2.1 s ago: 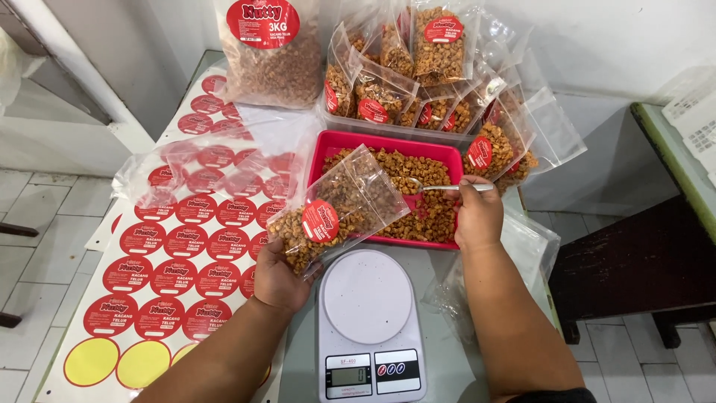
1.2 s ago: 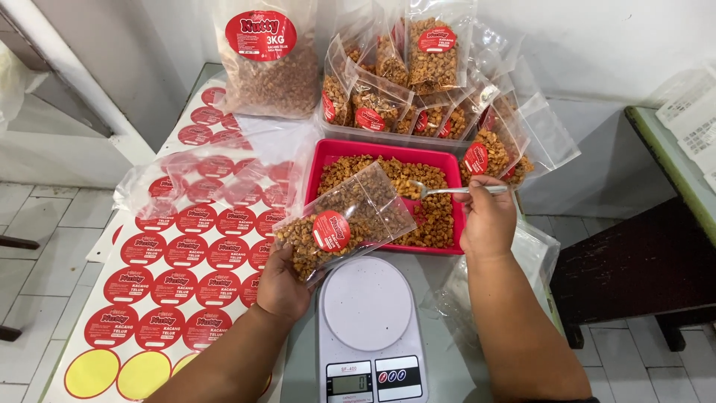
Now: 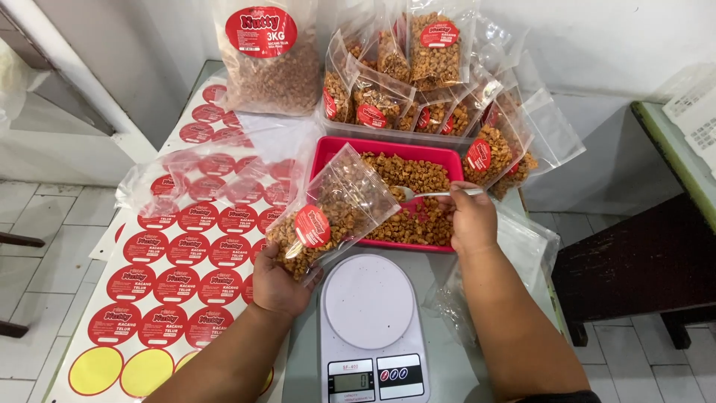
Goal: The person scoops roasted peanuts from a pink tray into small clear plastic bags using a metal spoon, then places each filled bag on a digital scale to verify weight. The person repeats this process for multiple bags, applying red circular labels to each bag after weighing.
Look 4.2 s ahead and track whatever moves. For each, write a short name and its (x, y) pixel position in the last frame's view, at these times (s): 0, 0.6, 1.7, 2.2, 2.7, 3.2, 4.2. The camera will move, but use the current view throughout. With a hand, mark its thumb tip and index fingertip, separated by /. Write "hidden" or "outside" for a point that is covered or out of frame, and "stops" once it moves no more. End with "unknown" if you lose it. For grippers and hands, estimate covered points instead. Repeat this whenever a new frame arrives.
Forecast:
clear peanut pouch with red label: (331, 215) (340, 219) (333, 214) (343, 217) (348, 218) (319, 240) (381, 246)
metal spoon: (436, 194) (454, 187) (429, 197) (461, 185) (418, 202) (422, 199) hidden
left hand: (272, 243)/(295, 239) (284, 242)/(303, 231) (272, 252)/(301, 233) (287, 254)/(307, 232) (290, 254)/(306, 231) (279, 250)/(312, 233) (342, 319)/(334, 282)
right hand: (453, 187)/(453, 183) (478, 179)/(481, 174) (445, 189)/(441, 185) (483, 180)/(487, 174) (429, 207)/(428, 197) (435, 199)/(443, 181) (391, 299)/(386, 271)

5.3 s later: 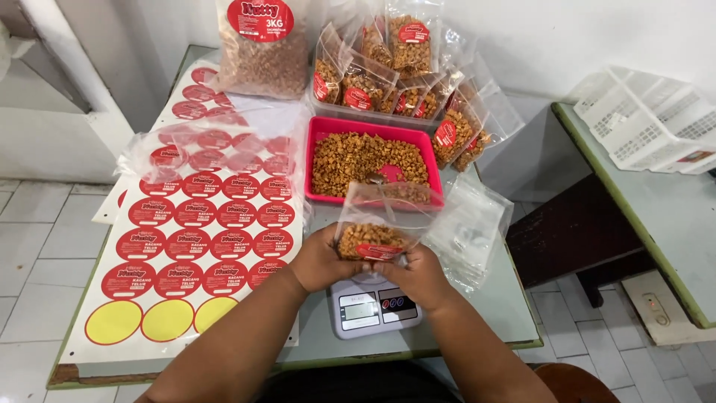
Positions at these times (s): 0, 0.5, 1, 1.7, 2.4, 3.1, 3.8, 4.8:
clear peanut pouch with red label: (380, 224) (383, 210) (383, 216) (386, 214) (386, 214) (386, 214) (388, 214) (320, 157)
left hand: (372, 273)/(367, 237) (379, 250)/(370, 214) (350, 264)/(341, 200) (284, 208)/(299, 202) (306, 207)/(302, 203) (318, 212)/(314, 207) (351, 241)/(347, 217) (291, 192)/(292, 173)
right hand: (375, 269)/(376, 244) (481, 309)/(494, 286) (490, 306)/(504, 293) (495, 309)/(501, 326) (496, 311)/(501, 328) (478, 311)/(483, 300) (465, 285)/(467, 270) (385, 219)/(388, 196)

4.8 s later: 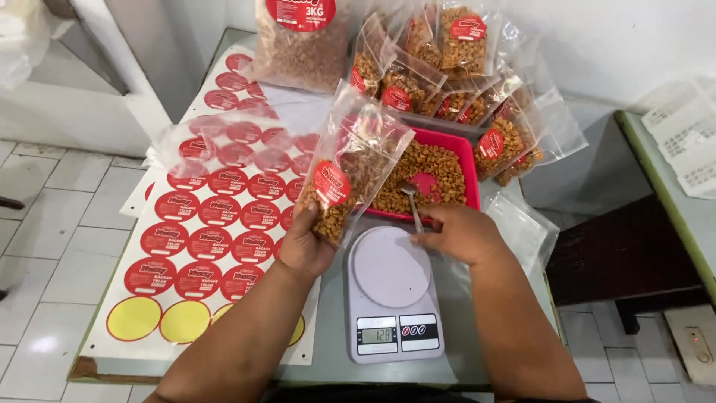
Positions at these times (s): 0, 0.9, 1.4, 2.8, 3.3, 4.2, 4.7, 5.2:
clear peanut pouch with red label: (350, 166) (356, 178) (358, 182) (370, 191) (361, 186) (361, 188) (370, 192) (347, 184)
metal spoon: (414, 208) (448, 146) (434, 170) (463, 158) (460, 143) (465, 158) (454, 160) (470, 144)
left hand: (317, 204)/(319, 181) (317, 205)/(310, 197) (313, 209)/(319, 197) (330, 208)/(320, 193) (315, 204)/(326, 196) (313, 207)/(327, 198) (326, 208)/(321, 192) (299, 205)/(322, 200)
right hand: (414, 239)/(420, 212) (469, 141)/(461, 138) (455, 160)/(442, 161) (498, 144)/(485, 149) (514, 142)/(493, 140) (499, 146)/(485, 151) (497, 143)/(481, 148) (516, 142)/(499, 142)

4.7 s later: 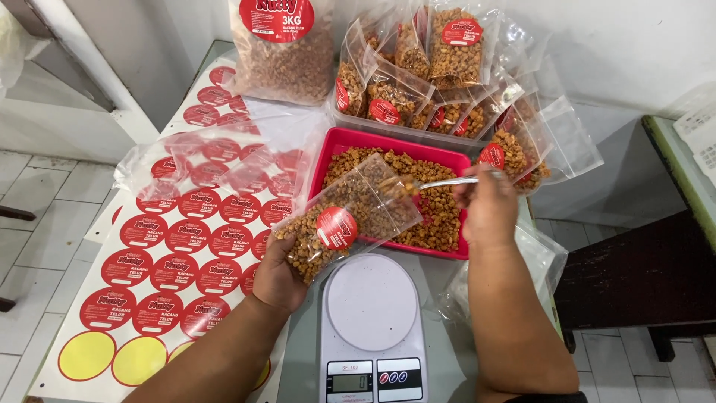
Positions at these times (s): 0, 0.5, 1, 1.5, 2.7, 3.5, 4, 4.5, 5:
clear peanut pouch with red label: (348, 218) (322, 209) (326, 211) (343, 213) (329, 222) (336, 206) (351, 216) stops
metal spoon: (441, 184) (458, 166) (413, 195) (450, 182) hidden (435, 184) (463, 175) (464, 175) (413, 191)
left hand: (295, 237)/(293, 218) (266, 233)/(294, 227) (269, 236)/(302, 219) (286, 240)/(306, 225) (282, 251)/(319, 234) (278, 253)/(307, 227) (292, 254)/(313, 230) (296, 258)/(310, 229) (291, 252)/(309, 232)
right hand: (488, 165)/(471, 171) (511, 165)/(492, 164) (440, 182)/(426, 187) (489, 170)/(476, 173) (432, 205)/(424, 203) (469, 175)/(455, 179) (506, 165)/(492, 169) (508, 167)/(495, 170) (455, 192)/(432, 192)

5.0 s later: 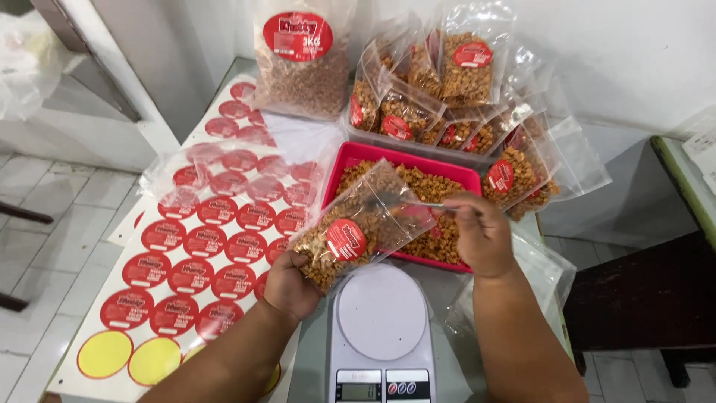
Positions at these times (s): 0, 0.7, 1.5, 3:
clear peanut pouch with red label: (361, 226) (358, 218) (375, 249) (361, 264)
metal spoon: (423, 204) (439, 222) stops
left hand: (302, 261)/(319, 241) (309, 265)/(335, 231) (359, 305)/(347, 273) (349, 312)/(363, 276)
right hand: (464, 206)/(441, 205) (462, 201)/(498, 167) (391, 298)/(386, 281) (408, 345)/(420, 314)

